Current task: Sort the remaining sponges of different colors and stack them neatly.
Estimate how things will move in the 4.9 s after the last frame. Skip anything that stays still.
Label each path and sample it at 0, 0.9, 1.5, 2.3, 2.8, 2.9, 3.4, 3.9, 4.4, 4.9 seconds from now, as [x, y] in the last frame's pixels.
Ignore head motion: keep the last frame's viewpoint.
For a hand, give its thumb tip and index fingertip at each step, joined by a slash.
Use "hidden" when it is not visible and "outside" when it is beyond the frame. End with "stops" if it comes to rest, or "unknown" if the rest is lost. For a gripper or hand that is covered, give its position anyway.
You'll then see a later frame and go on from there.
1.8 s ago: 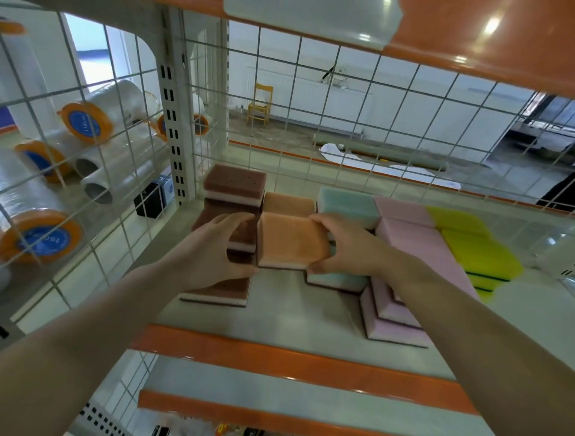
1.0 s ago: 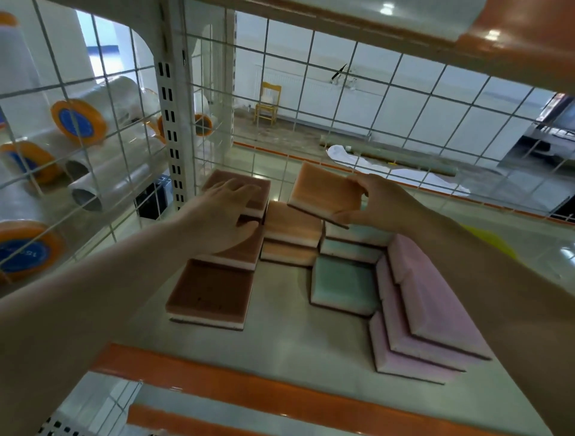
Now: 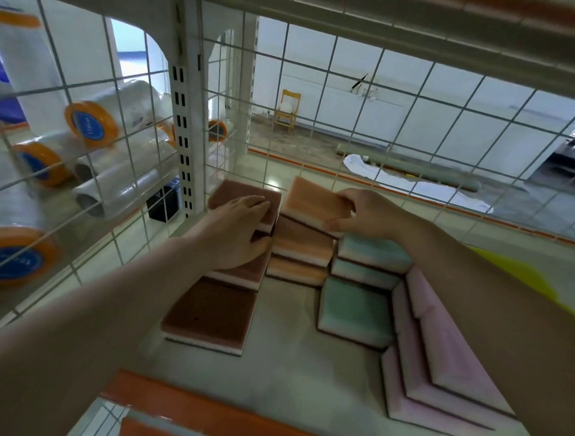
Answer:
orange sponge: [315, 206] [304, 217] [305, 219] stops
stack of pink sponges: [445, 369] [445, 369] [445, 369] [445, 369] [445, 369] [445, 369] [463, 377] [437, 357] [430, 348] [422, 343]
left hand: [275, 235]/[273, 193] [272, 232]/[274, 197] [277, 234]/[285, 205] [286, 277]/[295, 258] [303, 345]/[314, 318] [324, 359]/[334, 328] outside/[431, 410] [413, 427]/[413, 383] outside/[409, 397] outside
right hand: [321, 227]/[326, 202] [311, 233]/[316, 212] [314, 238]/[318, 192] [328, 268]/[322, 225] [364, 335]/[363, 280] [386, 354]/[385, 295] outside/[521, 376] outside/[474, 366] outside/[480, 355] outside

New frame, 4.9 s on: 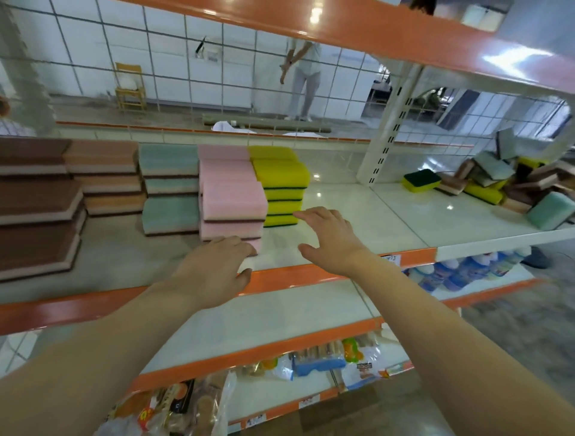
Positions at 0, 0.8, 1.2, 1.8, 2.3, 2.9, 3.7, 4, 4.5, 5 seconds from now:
mint sponge with brown pad: [506, 144] [506, 144] [506, 144] [506, 144] [506, 144] [506, 144] [511, 142] [510, 144] [499, 140] [481, 136]
mint sponge with brown pad: [493, 166] [493, 166] [493, 166] [493, 166] [493, 166] [493, 166] [493, 166] [493, 166] [493, 166] [479, 185]
left hand: [255, 264]/[261, 244] [428, 262]/[426, 251] [471, 256]/[470, 247] [503, 221]/[503, 215] [524, 203]/[519, 195] [516, 180]/[504, 168] [523, 142]/[504, 129] [520, 138]/[503, 135] [504, 134]/[489, 134] [490, 136]/[473, 133]
right hand: [297, 242]/[292, 207] [488, 283]/[471, 266] [534, 281]/[518, 266] [557, 245]/[548, 237] [573, 217]/[564, 208] [553, 190]/[547, 175] [535, 178]/[531, 167] [531, 175]/[524, 167] [522, 169]/[519, 151] [497, 178]/[495, 161]

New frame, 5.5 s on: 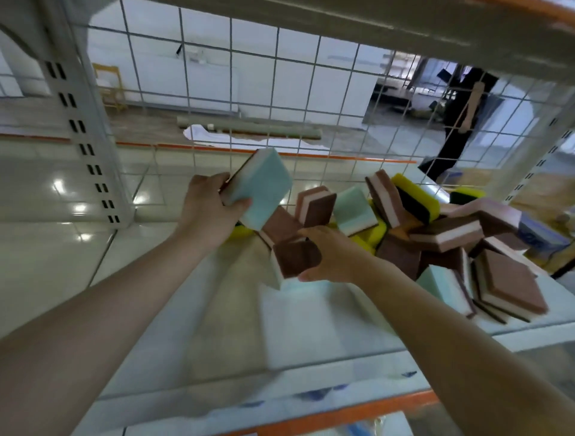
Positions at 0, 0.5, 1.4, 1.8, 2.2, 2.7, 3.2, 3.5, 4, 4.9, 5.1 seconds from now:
mint sponge with brown pad: [258, 187] [242, 213] [158, 248] [94, 274] outside outside outside hidden hidden hidden hidden
mint sponge with brown pad: [298, 263] [297, 272] [229, 304] [196, 329] [141, 365] outside outside outside hidden outside outside
left hand: [246, 195]/[229, 174] [231, 228]/[216, 215] [131, 271]/[122, 232] [58, 301]/[46, 258] outside outside unknown
right hand: [293, 277]/[296, 228] [294, 292]/[298, 247] [204, 338]/[237, 274] [160, 376]/[202, 298] outside/[146, 334] outside outside unknown

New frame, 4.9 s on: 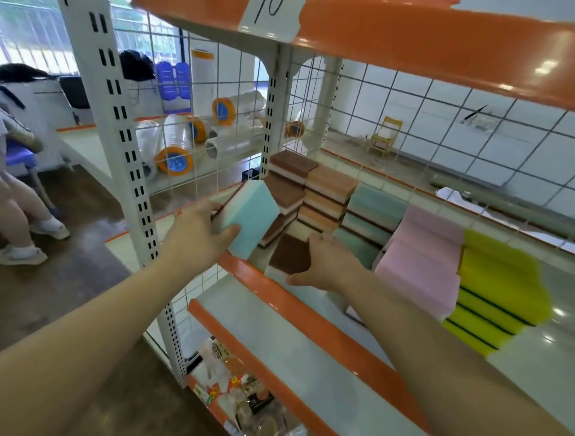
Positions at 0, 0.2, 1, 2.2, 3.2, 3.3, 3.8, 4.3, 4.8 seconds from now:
mint sponge with brown pad: [246, 218] [256, 210] [267, 212] [345, 207] [353, 229] [354, 229] [357, 231] [358, 232] [346, 224]
left hand: [238, 218]/[225, 198] [245, 211]/[235, 187] [263, 197]/[259, 200] [338, 225]/[357, 174] [345, 243]/[358, 209] [346, 243]/[359, 210] [346, 236]/[361, 214] [348, 241]/[362, 219] [315, 226]/[327, 219]
right hand: [285, 277]/[308, 249] [288, 272]/[310, 247] [288, 246]/[307, 191] [351, 233]/[374, 202] [404, 224]/[410, 232] [402, 227]/[409, 235] [398, 230]/[406, 236] [399, 230]/[407, 234] [370, 219]/[378, 208]

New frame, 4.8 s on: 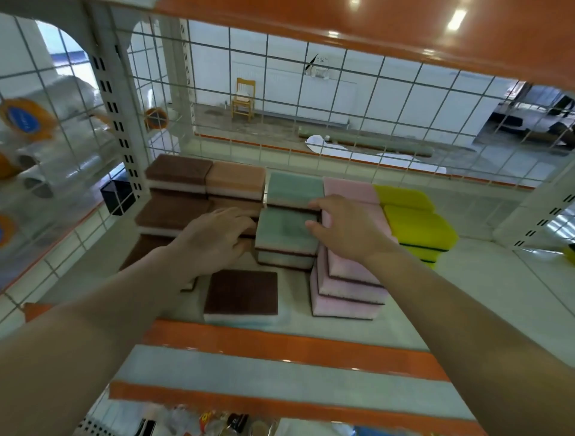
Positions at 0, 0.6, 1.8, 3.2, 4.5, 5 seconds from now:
mint sponge with brown pad: [242, 296] [242, 296] [242, 269] [255, 250] [292, 200] [294, 208]
left hand: [245, 242]/[253, 226] [215, 270]/[225, 248] [210, 299]/[222, 237] [236, 242]/[219, 245] [285, 222]/[279, 143] [290, 227]/[280, 175]
right hand: [305, 215]/[305, 198] [250, 273]/[256, 224] [259, 284]/[259, 249] [291, 289]/[268, 225] [302, 224]/[296, 168] [337, 199]/[335, 189]

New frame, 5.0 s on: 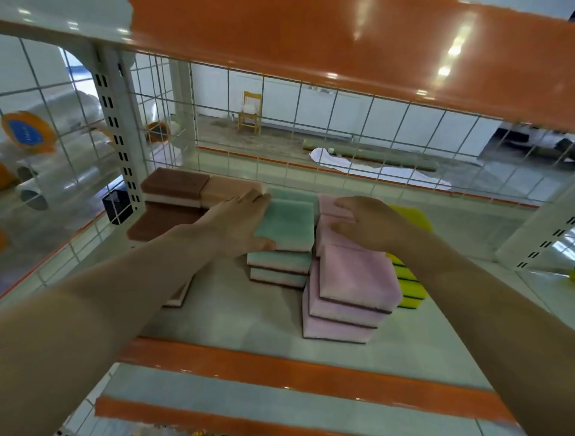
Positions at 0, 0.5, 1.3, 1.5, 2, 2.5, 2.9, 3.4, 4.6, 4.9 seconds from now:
left hand: [282, 245]/[274, 192] [287, 244]/[283, 199] [288, 244]/[290, 203] [289, 242]/[292, 197] [292, 261]/[299, 231] [365, 294]/[372, 268] [486, 371]/[474, 320] outside outside outside
right hand: [329, 218]/[329, 207] [330, 226]/[345, 240] [326, 235]/[333, 235] [326, 234]/[326, 210] [338, 249]/[340, 226] [404, 300]/[404, 267] [518, 359]/[514, 310] outside outside outside

